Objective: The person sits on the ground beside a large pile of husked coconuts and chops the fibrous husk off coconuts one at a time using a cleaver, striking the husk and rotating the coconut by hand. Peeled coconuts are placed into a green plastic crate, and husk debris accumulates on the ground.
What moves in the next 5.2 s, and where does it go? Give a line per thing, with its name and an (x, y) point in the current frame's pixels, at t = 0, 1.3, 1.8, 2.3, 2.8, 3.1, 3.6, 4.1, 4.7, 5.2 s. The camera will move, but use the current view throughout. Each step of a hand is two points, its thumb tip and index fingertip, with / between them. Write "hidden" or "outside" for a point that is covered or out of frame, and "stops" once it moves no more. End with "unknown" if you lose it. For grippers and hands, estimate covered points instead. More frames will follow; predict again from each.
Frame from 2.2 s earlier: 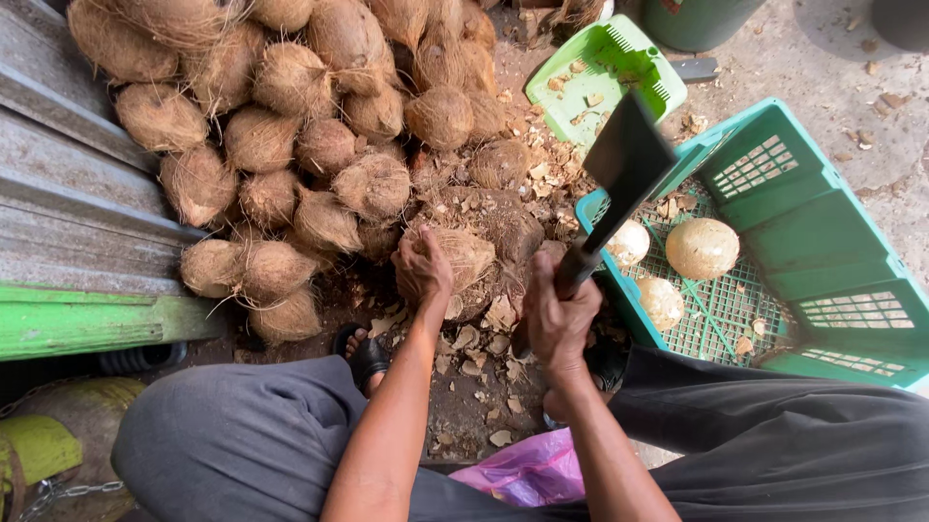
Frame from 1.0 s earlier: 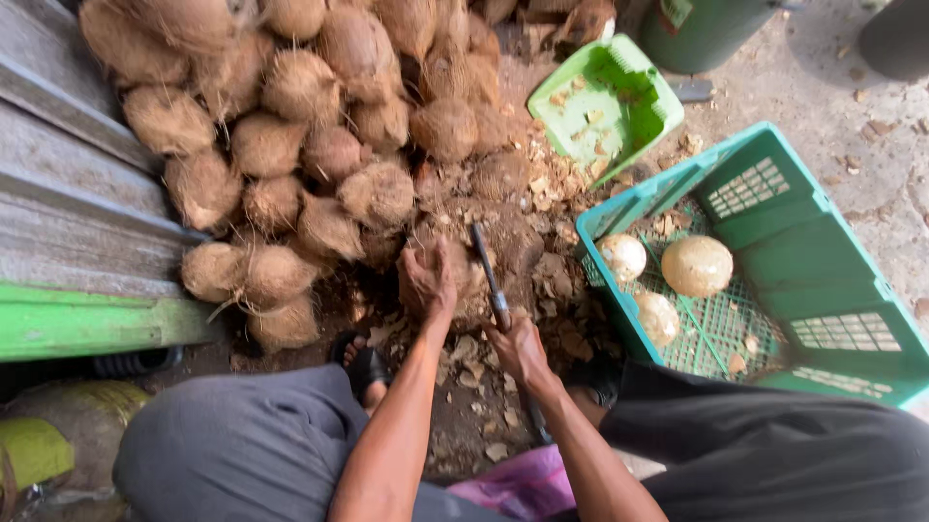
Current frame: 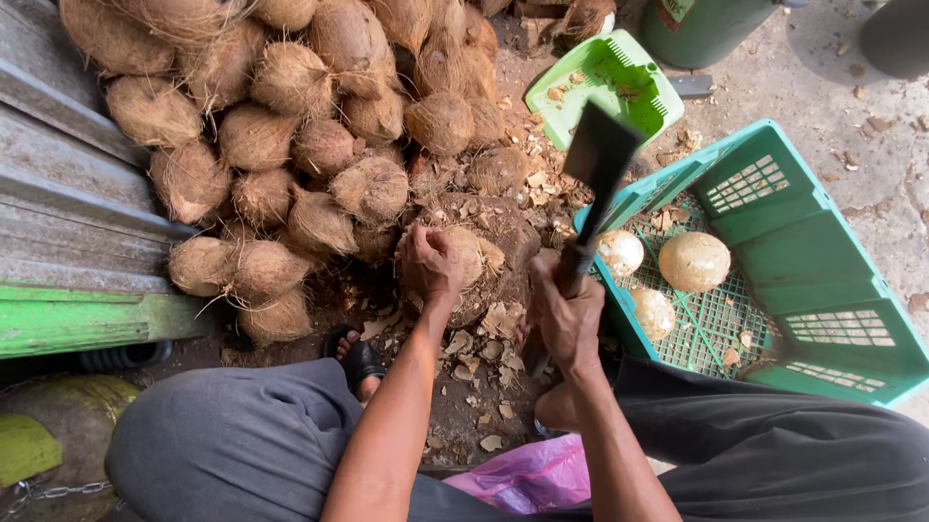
cleaver with wooden handle: (578, 249) (535, 263) (558, 255) (533, 275) (483, 306) (487, 293) (484, 275) (489, 287) stops
brown fibrous coconut: (447, 262) (442, 258) (439, 255) (433, 258) (413, 267) (427, 268) (429, 273) (439, 275) stops
left hand: (433, 239)/(435, 242) (437, 226)/(423, 235) (430, 224)/(418, 235) (425, 226)/(417, 246) (406, 226)/(396, 254) (420, 234)/(412, 238) (428, 257)/(417, 240) (449, 266)/(413, 242) (472, 260)/(445, 244) (466, 261)/(420, 252)
right hand: (529, 282)/(537, 307) (503, 282)/(517, 308) (505, 284)/(515, 309) (492, 290)/(503, 311) (467, 327)/(487, 340) (471, 308)/(488, 323) (493, 282)/(507, 259) (450, 308)/(466, 304) (455, 316)/(463, 333) (434, 312)/(436, 318)

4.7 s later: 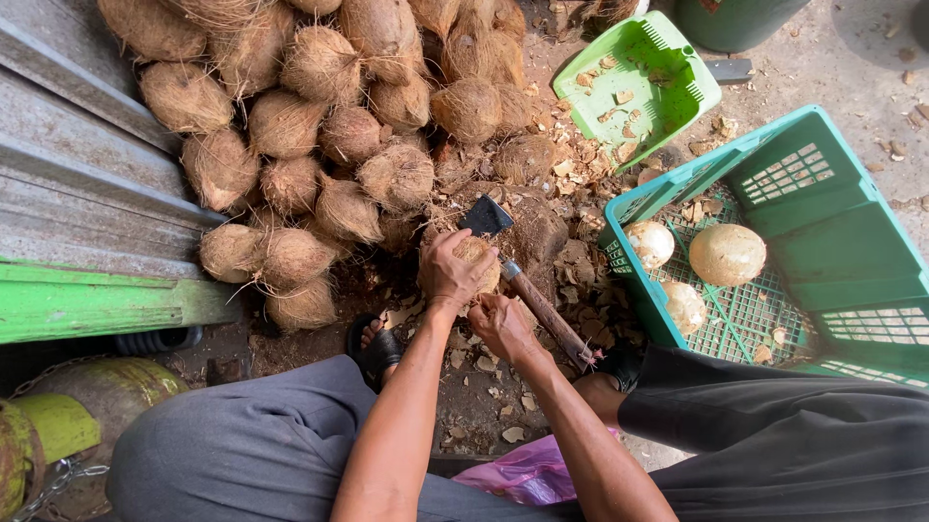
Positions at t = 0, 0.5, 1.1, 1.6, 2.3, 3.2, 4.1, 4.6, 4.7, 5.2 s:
cleaver with wooden handle: (520, 278) (520, 278) (520, 278) (520, 278) (523, 270) (528, 295) (520, 292) (525, 282) (529, 277) (544, 270)
brown fibrous coconut: (464, 268) (457, 266) (435, 269) (460, 271) (469, 255) (457, 254) stops
tuft of coconut husk: hidden (477, 302) (561, 268) (730, 29) hidden hidden hidden hidden hidden hidden
left hand: (495, 251)/(467, 234) (488, 251)/(441, 242) (454, 244)/(428, 243) (486, 249)/(451, 243) (488, 243)/(453, 221) (444, 222)/(446, 234) (438, 225)/(440, 242) stops
right hand: (477, 306)/(485, 323) (456, 302)/(457, 308) (565, 284)/(562, 283) (697, 76)/(736, 53) (521, 279)/(538, 254) (520, 297)/(524, 313) (505, 298)/(514, 312) (507, 293)/(516, 305) (509, 294)/(518, 304) (522, 285)/(531, 303)

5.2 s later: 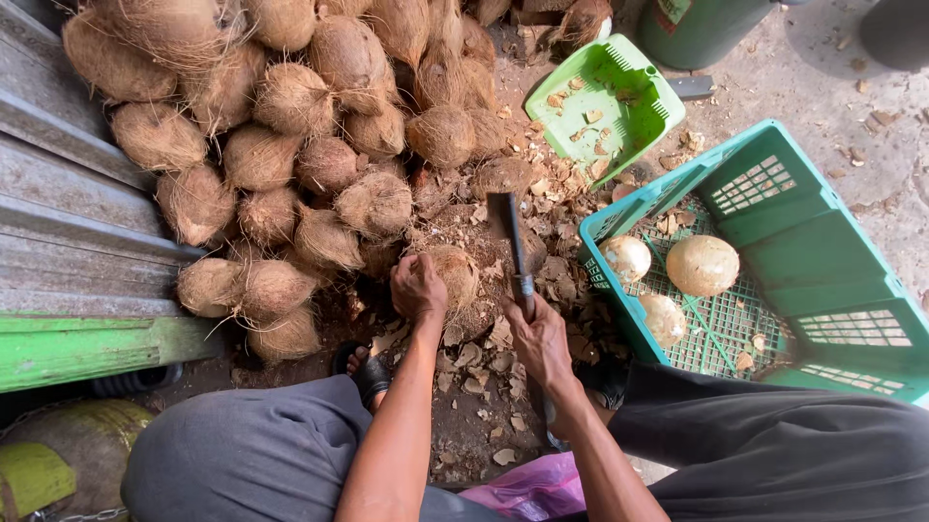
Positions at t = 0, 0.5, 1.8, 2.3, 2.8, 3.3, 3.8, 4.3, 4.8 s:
cleaver with wooden handle: (524, 290) (519, 294) (519, 296) (512, 301) (503, 309) (516, 299) (509, 303) (524, 288) (529, 288)
left hand: (420, 250)/(422, 263) (425, 255)/(420, 262) (431, 254)/(426, 264) (433, 256)/(427, 264) (429, 260)/(425, 266) (449, 249)/(415, 245) (431, 246)/(432, 248) (431, 245)/(430, 257) (432, 249)/(428, 260)
right hand: (506, 304)/(516, 322) (499, 311)/(509, 327) (494, 312)/(507, 336) (489, 309)/(508, 334) (491, 327)/(505, 346) (497, 313)/(513, 318) (493, 315)/(511, 332) (505, 312)/(516, 331) (500, 312)/(513, 334)

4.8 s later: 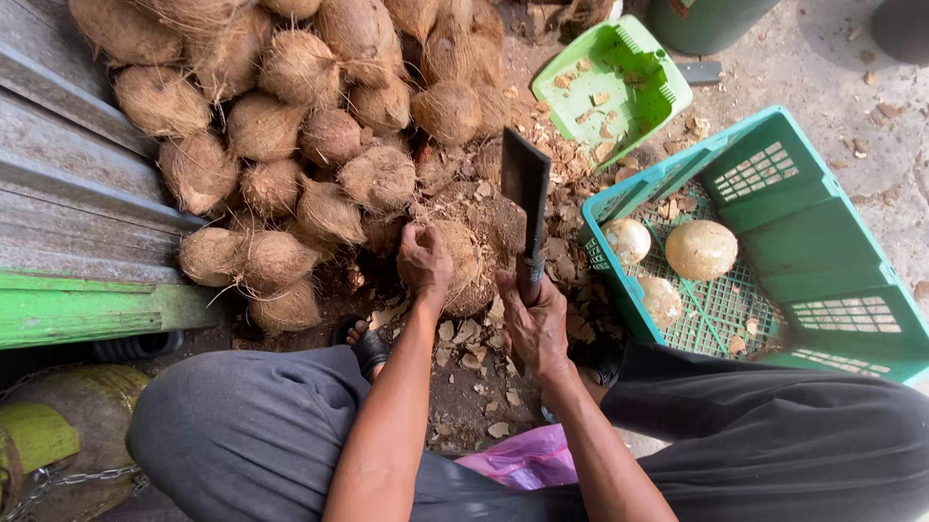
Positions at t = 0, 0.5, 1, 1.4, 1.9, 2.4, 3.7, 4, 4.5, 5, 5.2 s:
cleaver with wooden handle: (530, 267) (497, 284) (523, 274) (517, 277) (533, 263) (523, 277) (508, 291) (505, 286) (496, 292) (512, 281) (509, 290)

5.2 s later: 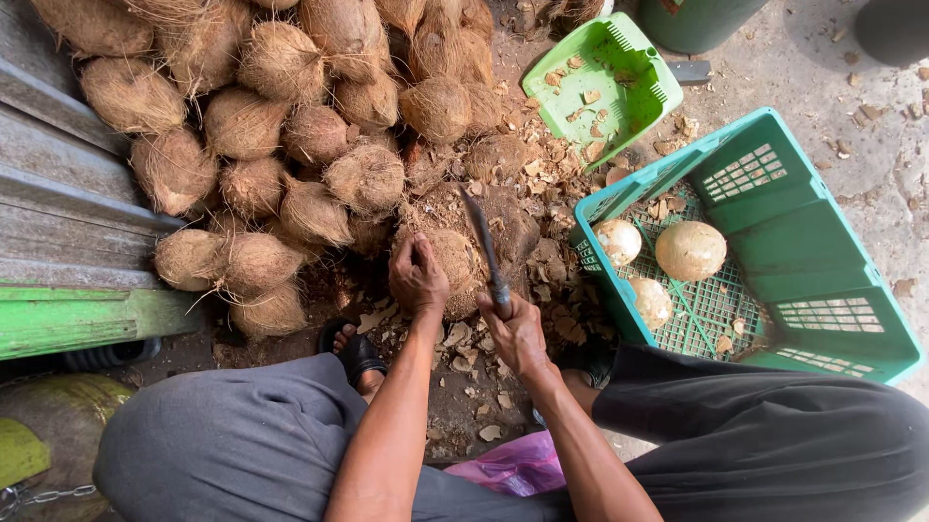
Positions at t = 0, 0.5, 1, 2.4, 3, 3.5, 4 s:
cleaver with wooden handle: (499, 291) (509, 279) (507, 282) (494, 273) (492, 288) (497, 281) (498, 278)
right hand: (480, 300)/(504, 323) (486, 289)/(500, 301) (488, 297)/(500, 315) (480, 290)/(501, 312) (477, 296)/(495, 317) stops

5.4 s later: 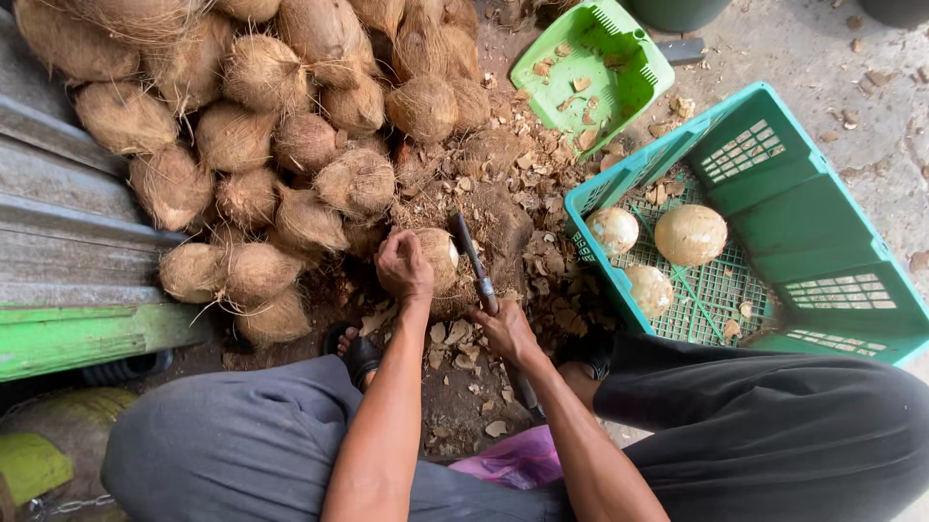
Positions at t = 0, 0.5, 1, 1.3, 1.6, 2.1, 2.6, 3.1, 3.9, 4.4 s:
cleaver with wooden handle: (486, 291) (505, 269) (528, 259) (486, 279) (478, 286) (490, 273) (494, 260) (506, 266) (541, 243) (494, 274)
left hand: (409, 232)/(412, 238) (418, 228)/(413, 238) (408, 229)/(414, 242) (406, 231)/(410, 242) (404, 228)/(409, 241) (404, 226)/(410, 244) (416, 227)/(412, 240) (429, 224)/(420, 227) (411, 222)/(416, 229) (411, 225)/(417, 238)
right hand: (471, 309)/(489, 324) (484, 282)/(503, 304) (487, 280)/(497, 307) (469, 296)/(486, 318) (463, 300)/(482, 321) (472, 289)/(488, 315) (478, 280)/(492, 291) (486, 287)/(498, 294) (498, 275)/(506, 297) (480, 286)/(483, 305)

